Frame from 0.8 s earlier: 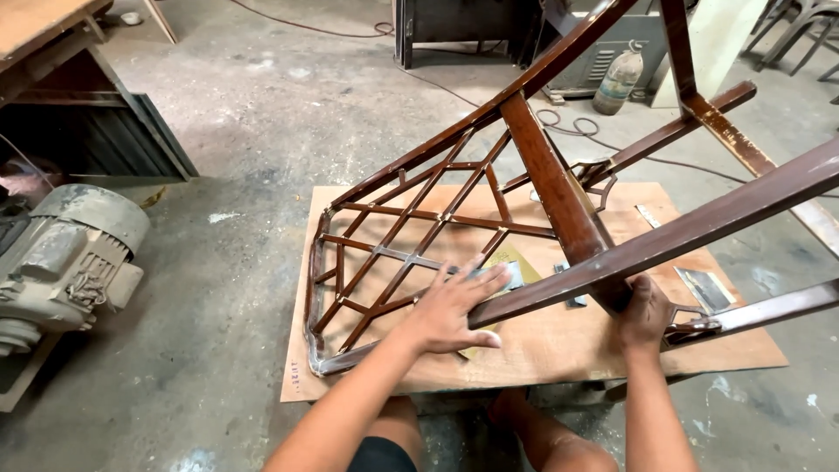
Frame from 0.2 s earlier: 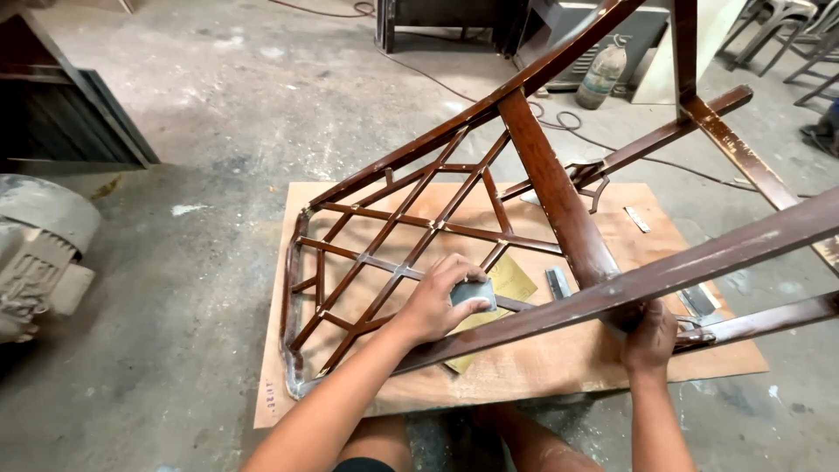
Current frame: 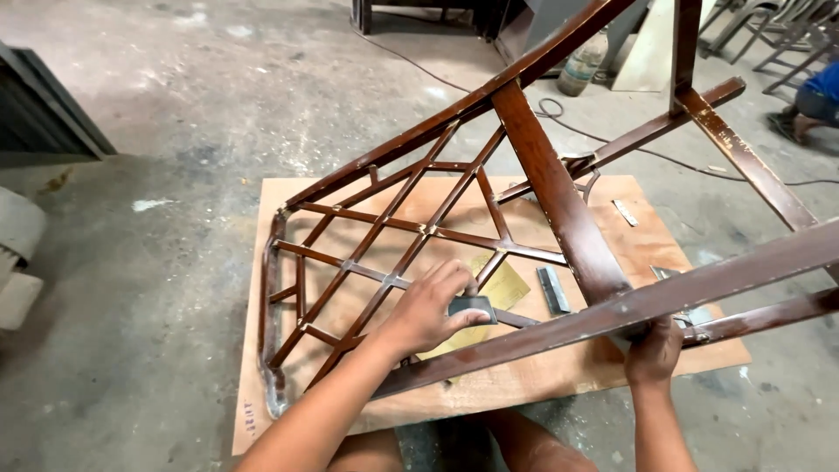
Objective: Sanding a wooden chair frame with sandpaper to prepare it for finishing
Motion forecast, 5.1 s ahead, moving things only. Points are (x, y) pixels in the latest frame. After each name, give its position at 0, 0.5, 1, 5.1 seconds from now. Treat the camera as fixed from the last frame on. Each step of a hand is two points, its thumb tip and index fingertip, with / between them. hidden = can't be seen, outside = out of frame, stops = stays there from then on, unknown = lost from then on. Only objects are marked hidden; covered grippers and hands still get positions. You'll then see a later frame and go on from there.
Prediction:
gray sandpaper block: (472, 309) (493, 300) (507, 301) outside
left hand: (487, 319)/(473, 296) (516, 325)/(480, 293) (531, 323)/(489, 297) outside
right hand: (660, 312)/(629, 317) (666, 325)/(637, 327) (668, 331)/(640, 331) outside

